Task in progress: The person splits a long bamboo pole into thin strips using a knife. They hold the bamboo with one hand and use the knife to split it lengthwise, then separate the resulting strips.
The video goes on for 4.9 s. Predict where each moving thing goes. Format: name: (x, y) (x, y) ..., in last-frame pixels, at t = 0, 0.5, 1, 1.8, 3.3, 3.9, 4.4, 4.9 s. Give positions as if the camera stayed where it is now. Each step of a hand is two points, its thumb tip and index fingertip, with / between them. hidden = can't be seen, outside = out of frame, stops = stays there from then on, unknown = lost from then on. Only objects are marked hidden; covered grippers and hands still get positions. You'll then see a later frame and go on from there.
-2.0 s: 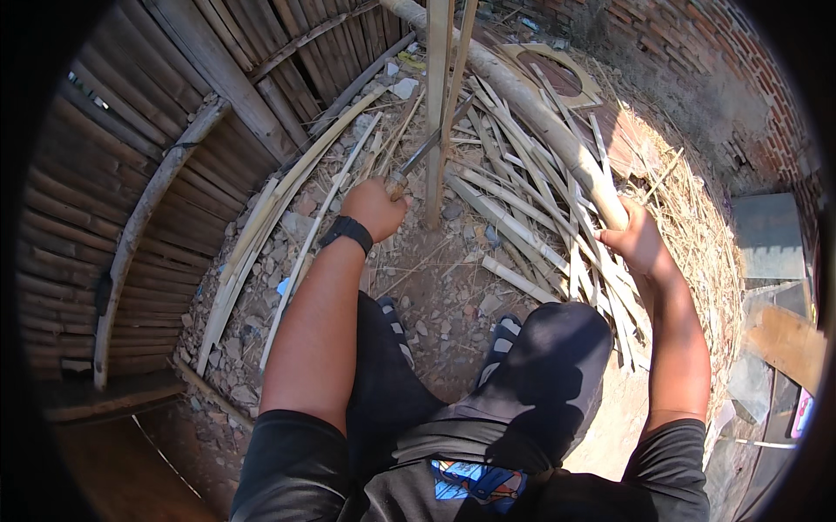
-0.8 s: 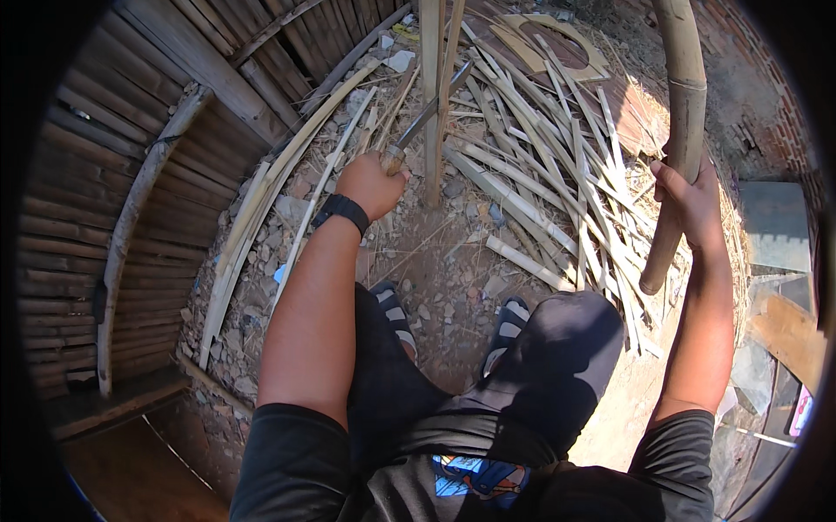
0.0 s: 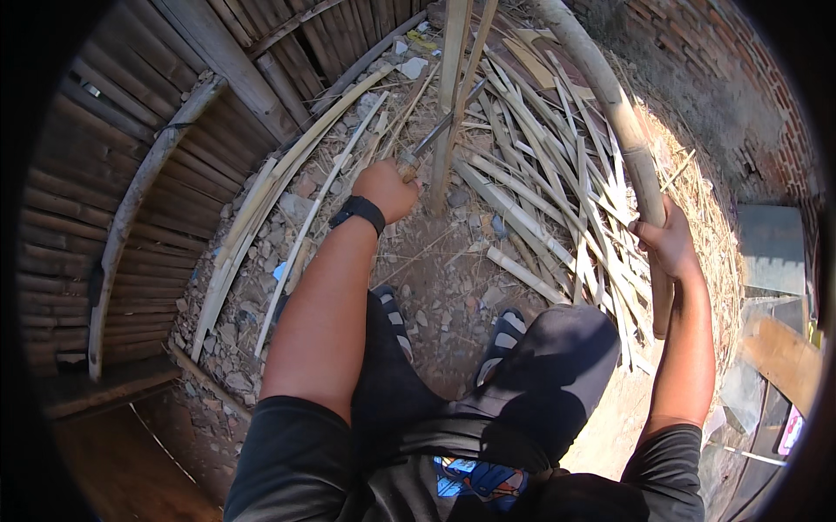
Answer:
long knife with wooden handle: (432, 136) (434, 140) (429, 140) (430, 144) (433, 150) (434, 150) (434, 152) (436, 156)
thick round bamboo club: (627, 130) (536, 158) (654, 135) (574, 139) (532, 174) (597, 153) (583, 151) (527, 186)
right hand: (633, 225)/(639, 204) (578, 254)/(582, 225) (639, 208)/(647, 191) (607, 242)/(609, 218) (572, 274)/(571, 259) (596, 254)/(597, 242) (608, 258)/(610, 241) (573, 283)/(572, 263)

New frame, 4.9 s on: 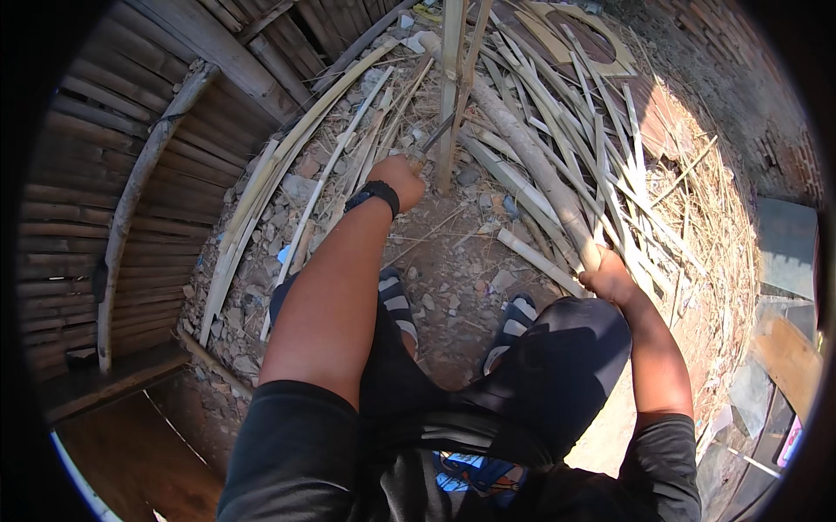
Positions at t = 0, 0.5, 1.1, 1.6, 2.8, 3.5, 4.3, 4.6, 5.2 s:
long knife with wooden handle: (438, 133) (437, 131) (440, 135) (436, 140) (437, 146) (437, 146) (441, 149) (434, 155) (439, 157)
thick round bamboo club: (538, 164) (664, 140) (543, 166) (645, 143) (544, 182) (531, 183) (540, 170) (544, 170) (578, 162)
left hand: (420, 181)/(400, 171) (421, 182)/(402, 175) (425, 183)/(405, 176) (424, 186)/(406, 180) (424, 192)/(405, 185) (421, 196)/(405, 190) stops
right hand: (585, 271)/(585, 248) (646, 225)/(653, 216) (592, 272)/(590, 253) (617, 234)/(621, 224) (596, 294)/(597, 278) (582, 288)/(579, 272) (595, 272)/(595, 253) (597, 273)/(596, 255) (598, 270)/(600, 258)

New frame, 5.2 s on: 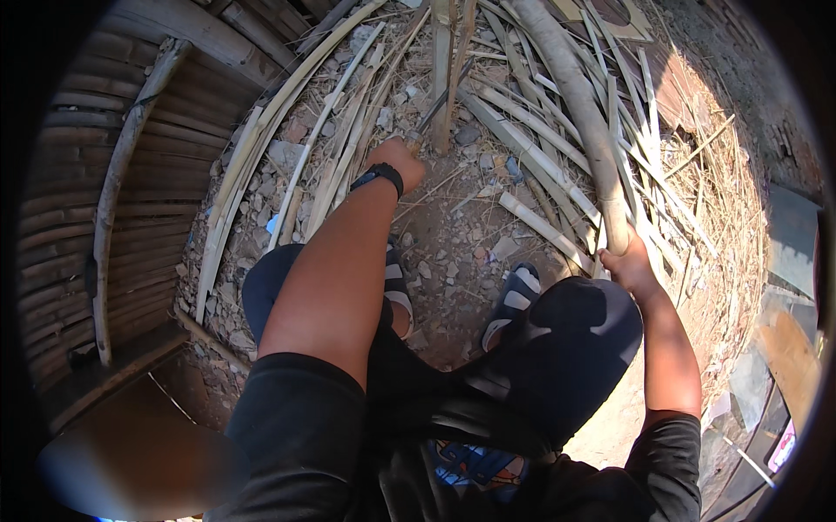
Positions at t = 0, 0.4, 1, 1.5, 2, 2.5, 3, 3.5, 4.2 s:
long knife with wooden handle: (431, 115) (429, 117) (429, 123) (429, 120) (433, 128) (430, 128) (425, 134) (434, 137) (429, 140)
thick round bamboo club: (588, 124) (557, 134) (527, 158) (692, 137) (530, 157) (700, 136) (570, 138) (521, 176) (620, 139)
left hand: (416, 162)/(397, 155) (412, 167)/(393, 160) (412, 172)/(396, 165) (412, 169)/(396, 163) (417, 179)/(401, 166) (414, 180)/(400, 169) (416, 182)/(401, 180) stops
right hand: (607, 244)/(610, 231) (615, 256)/(618, 237) (582, 269)/(581, 249) (657, 213)/(664, 202) (589, 266)/(589, 245) (634, 213)/(642, 208) (608, 254)/(609, 234) (567, 274)/(565, 254) (599, 247)/(605, 240)

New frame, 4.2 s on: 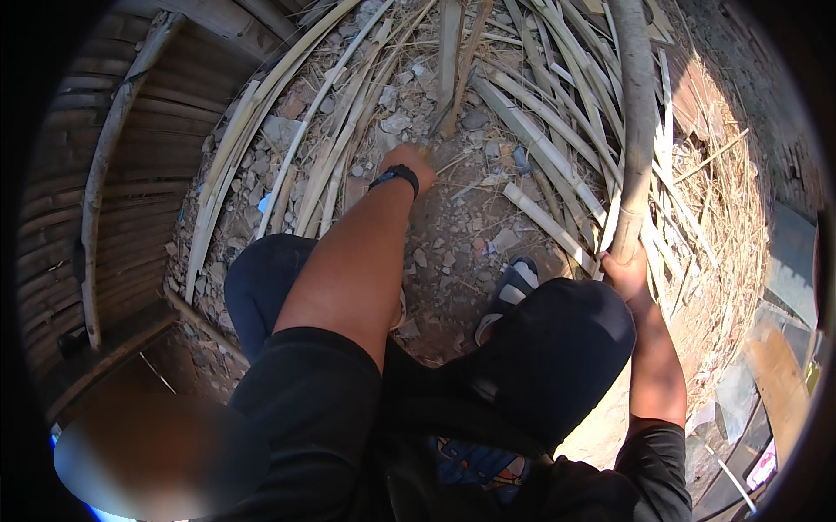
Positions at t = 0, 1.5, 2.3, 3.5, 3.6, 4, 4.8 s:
long knife with wooden handle: (436, 123) (434, 126) (437, 129) (439, 133) (435, 138) (444, 145) (461, 151)
thick round bamboo club: (639, 144) (688, 126) (601, 140) (575, 162) (610, 153) (624, 166) (487, 127)
left hand: (423, 169)/(408, 161) (419, 178)/(408, 179) (425, 172)/(414, 171) (426, 177)/(418, 174) (428, 176)/(420, 176) (458, 168)/(454, 179) (482, 175)/(478, 192)
right hand: (606, 252)/(612, 245) (618, 262)/(624, 258) (593, 273)/(597, 259) (602, 294)/(607, 284) (616, 281)/(623, 272) (640, 253)/(654, 242) (450, 209)/(462, 201)

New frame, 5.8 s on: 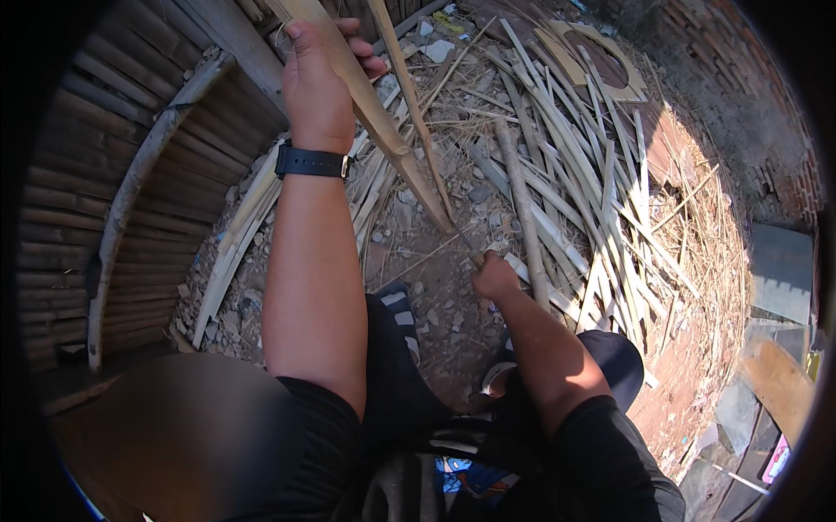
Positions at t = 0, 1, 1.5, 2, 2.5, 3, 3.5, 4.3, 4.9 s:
long knife with wooden handle: (464, 238) (467, 233) (468, 235) (472, 215) (506, 170) (545, 260) (540, 264) (641, 190) (382, 183)
wide bamboo slat: (337, 55) (335, 78) (313, 96) (269, 98) (231, 117) (273, 93) (342, 79) (312, 79) (234, 109)
left hand: (296, 25)/(358, 27) (262, 34)/(333, 30) (232, 51)/(301, 30) (154, 57)/(217, 21) (95, 90)/(137, 55) (71, 121)/(119, 57) unknown
right hand: (479, 275)/(489, 263) (487, 270)/(490, 261) (487, 271)/(494, 258) (487, 264)/(490, 259) (534, 227)/(539, 216) (541, 320)/(562, 308) (537, 317)/(554, 311) (645, 252)/(652, 242) (400, 267)/(418, 250)

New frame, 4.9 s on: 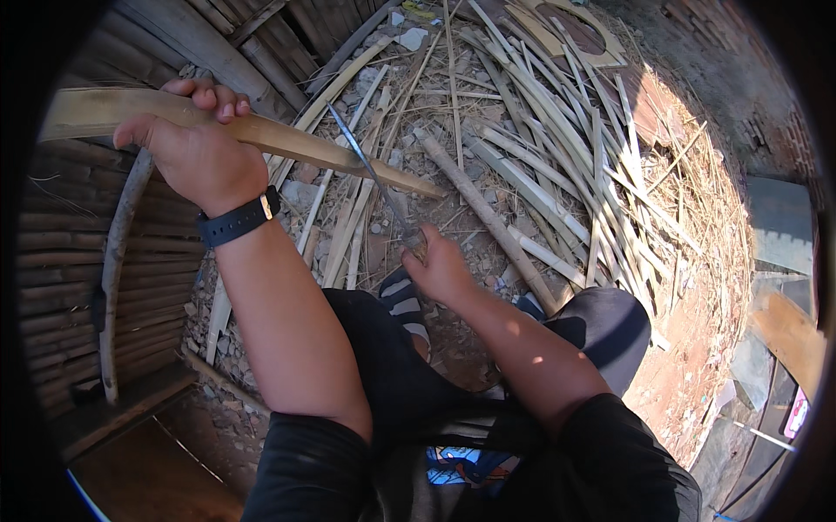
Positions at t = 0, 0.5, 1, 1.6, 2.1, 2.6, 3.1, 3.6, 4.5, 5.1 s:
long knife with wooden handle: (371, 174) (355, 180) (371, 175) (365, 174) (380, 169) (361, 173) (360, 160) (339, 182) (374, 167) (377, 163)
wide bamboo slat: (216, 119) (203, 148) (189, 136) (176, 146) (204, 143) (203, 150) (217, 136) (213, 141) (229, 125) (234, 122)
left hand: (106, 150)/(189, 85) (105, 169)/(167, 116) (116, 163)/(191, 98) (114, 172)/(181, 112) (94, 190)/(170, 115) (69, 226)/(141, 127) (88, 174)/(177, 99) (89, 174)/(172, 106) (96, 161)/(188, 91) (100, 154)/(202, 81)

